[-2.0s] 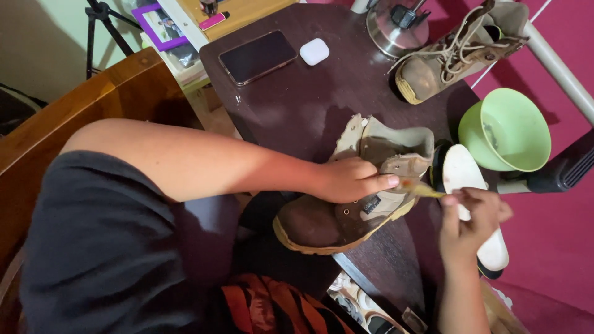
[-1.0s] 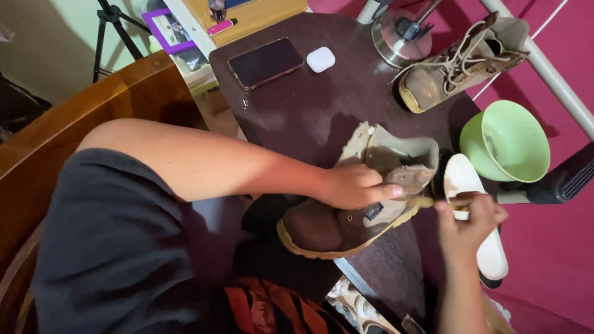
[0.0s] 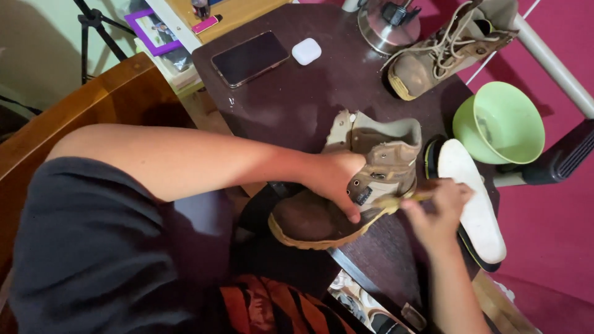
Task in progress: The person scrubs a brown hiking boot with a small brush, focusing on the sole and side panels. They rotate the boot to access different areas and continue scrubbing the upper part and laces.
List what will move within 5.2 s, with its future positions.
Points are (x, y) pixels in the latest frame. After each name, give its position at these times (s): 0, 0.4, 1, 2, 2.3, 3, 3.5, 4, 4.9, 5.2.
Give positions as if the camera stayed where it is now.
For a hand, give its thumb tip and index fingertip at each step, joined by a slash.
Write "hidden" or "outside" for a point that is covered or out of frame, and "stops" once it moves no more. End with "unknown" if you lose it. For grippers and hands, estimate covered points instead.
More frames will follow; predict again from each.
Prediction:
unlaced brown hiking boot: (353, 190) (350, 183) (348, 186) (362, 204) (363, 203) (361, 203) (358, 199) (354, 195) (354, 191) (355, 190)
yellow toothbrush: (407, 199) (398, 200) (388, 213) (405, 212) (409, 210) (381, 227) (390, 220) (388, 218) (434, 189) (433, 189)
left hand: (359, 224)/(355, 180) (386, 139)/(368, 167) (387, 144)/(370, 164) (408, 197)/(380, 201) (412, 191)/(376, 198) (402, 195)/(393, 202) (404, 178)/(374, 192) (404, 175)/(358, 180) (403, 167)/(358, 174) (402, 165)/(359, 178)
right hand: (395, 200)/(424, 200) (397, 205)/(411, 203) (388, 213)/(397, 204) (409, 209)/(429, 226) (412, 204)/(430, 226) (380, 229)/(396, 226) (391, 215)/(403, 213) (392, 217)/(400, 216) (447, 190)/(455, 205) (445, 190)/(451, 201)

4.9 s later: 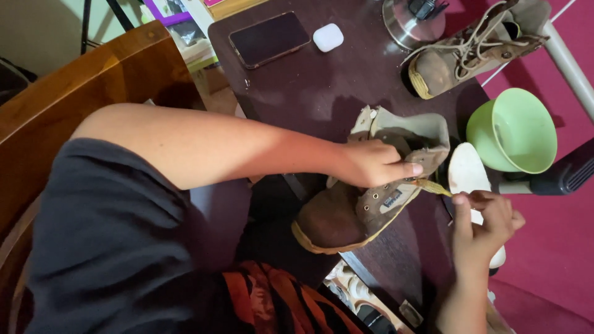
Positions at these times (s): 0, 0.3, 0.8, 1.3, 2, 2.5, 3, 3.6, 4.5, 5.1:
unlaced brown hiking boot: (369, 188) (370, 188) (372, 189) (378, 164) (373, 162) (376, 156) (371, 145) stops
yellow toothbrush: (445, 192) (444, 192) (449, 202) (409, 217) (402, 211) (405, 207) (407, 205) (411, 205) (406, 196) (381, 200)
left hand: (423, 169)/(375, 172) (422, 167)/(375, 176) (419, 167)/(386, 181) (431, 149)/(406, 162) (430, 148)/(401, 161) (433, 140)/(413, 143) (437, 134)/(418, 138) (372, 176)/(381, 153) (375, 157)/(371, 144) (380, 157)/(376, 148)
right hand: (459, 194)/(465, 209) (456, 194)/(461, 205) (471, 200)/(446, 188) (381, 206)/(410, 204) (380, 191)/(408, 196) (382, 190)/(407, 195) (386, 191)/(403, 195) (387, 190)/(400, 196) (386, 191)/(396, 193) (366, 191)/(382, 167)

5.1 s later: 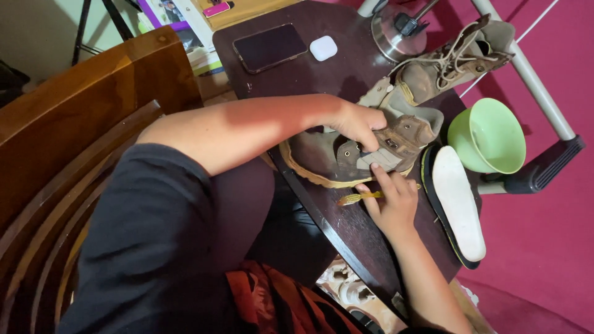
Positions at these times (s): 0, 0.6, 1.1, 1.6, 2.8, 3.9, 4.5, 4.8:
unlaced brown hiking boot: (364, 147) (368, 163) (369, 146) (368, 135) (370, 150) (370, 151) (369, 150) (366, 144)
yellow toothbrush: (373, 195) (396, 233) (532, 139) (535, 135) (389, 175) (368, 183) (373, 178) (413, 166)
left hand: (372, 155)/(368, 148) (391, 172)/(364, 170) (400, 126)/(368, 117) (399, 105)/(375, 130) (397, 128)/(362, 135) (397, 136)/(363, 133) (397, 134)/(363, 129) (393, 115)/(367, 137)
right hand: (359, 187)/(374, 164) (375, 206)/(380, 185) (545, 161)/(546, 154) (548, 153)/(540, 146) (402, 196)/(401, 183) (388, 212)/(376, 201) (396, 201)/(385, 184) (420, 176)/(420, 167)

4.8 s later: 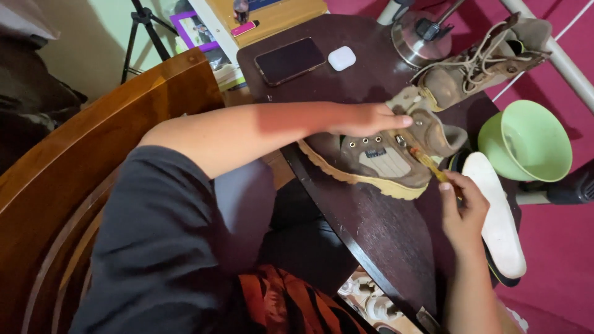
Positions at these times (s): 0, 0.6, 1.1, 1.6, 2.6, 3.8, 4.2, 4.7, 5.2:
unlaced brown hiking boot: (385, 150) (386, 142) (382, 135) (388, 138) (399, 143) (398, 139) (393, 136) (397, 138) (403, 143)
yellow toothbrush: (438, 173) (440, 175) (446, 168) (417, 177) (428, 179) (439, 172) (428, 171) (413, 173) (402, 177)
left hand: (412, 121)/(386, 143) (402, 105)/(380, 116) (404, 118)/(390, 97) (409, 122)/(391, 103) (427, 127)/(416, 125) (430, 116)/(418, 102) (423, 118)/(421, 113) (426, 121)/(419, 116) (435, 128)/(417, 114)
right hand: (446, 184)/(446, 174) (449, 182)/(447, 192) (454, 171)/(454, 193) (417, 178)/(427, 186) (435, 181)/(441, 195) (441, 174)/(450, 185) (438, 171)/(444, 186) (418, 175)/(425, 182) (404, 175)/(419, 185)

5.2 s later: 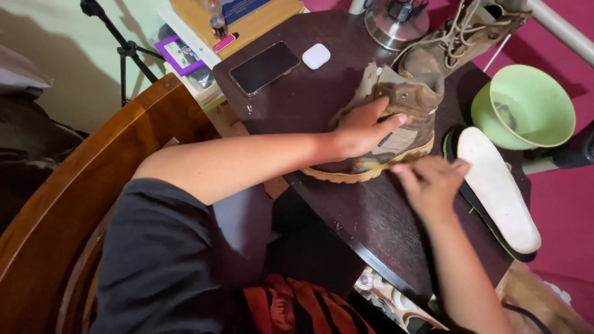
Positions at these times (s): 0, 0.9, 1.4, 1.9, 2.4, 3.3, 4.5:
unlaced brown hiking boot: (382, 133) (354, 132) (357, 130) (356, 134) (356, 135) (359, 124) (356, 132)
yellow toothbrush: (388, 166) (401, 161) (422, 155) (401, 158) (392, 164) (413, 157) (425, 156)
left hand: (408, 113)/(393, 101) (382, 107)/(362, 95) (373, 136)/(360, 90) (369, 139)/(367, 88) (372, 143)/(367, 95) (370, 128)/(362, 82) (365, 137)/(387, 109)
right hand: (389, 164)/(407, 172) (404, 159)/(415, 166) (421, 155)/(437, 157) (406, 158)/(417, 168) (393, 166)/(411, 167) (415, 153)/(414, 161) (433, 158)/(429, 158)

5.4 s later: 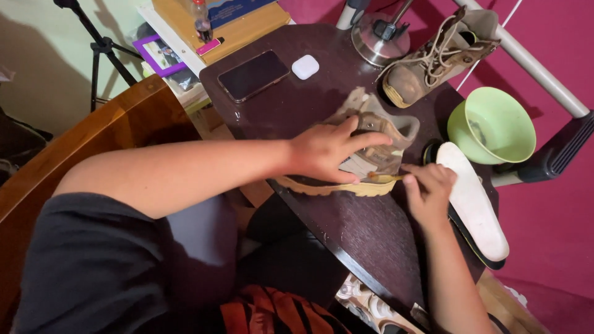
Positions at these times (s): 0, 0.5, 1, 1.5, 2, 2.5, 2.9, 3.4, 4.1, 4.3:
unlaced brown hiking boot: (353, 153) (354, 153) (351, 151) (353, 144) (356, 146) (359, 145) (357, 141) stops
yellow toothbrush: (395, 177) (419, 173) (417, 174) (419, 170) (423, 168) (417, 167) (411, 172) (422, 161) stops
left hand: (357, 178)/(388, 135) (352, 179)/(385, 133) (354, 178)/(382, 129) (362, 155)/(384, 119) (347, 185)/(381, 123) (353, 181)/(385, 120) (350, 180)/(384, 119) (351, 177)/(383, 112) stops
right hand: (406, 176)/(402, 169) (427, 173)/(428, 166) (424, 174)/(425, 166) (426, 167)/(422, 162) (431, 167)/(428, 165) (425, 168)/(424, 164) (418, 169)/(417, 170) (424, 167)/(420, 169) (431, 166)/(425, 176) (430, 166)/(425, 176)

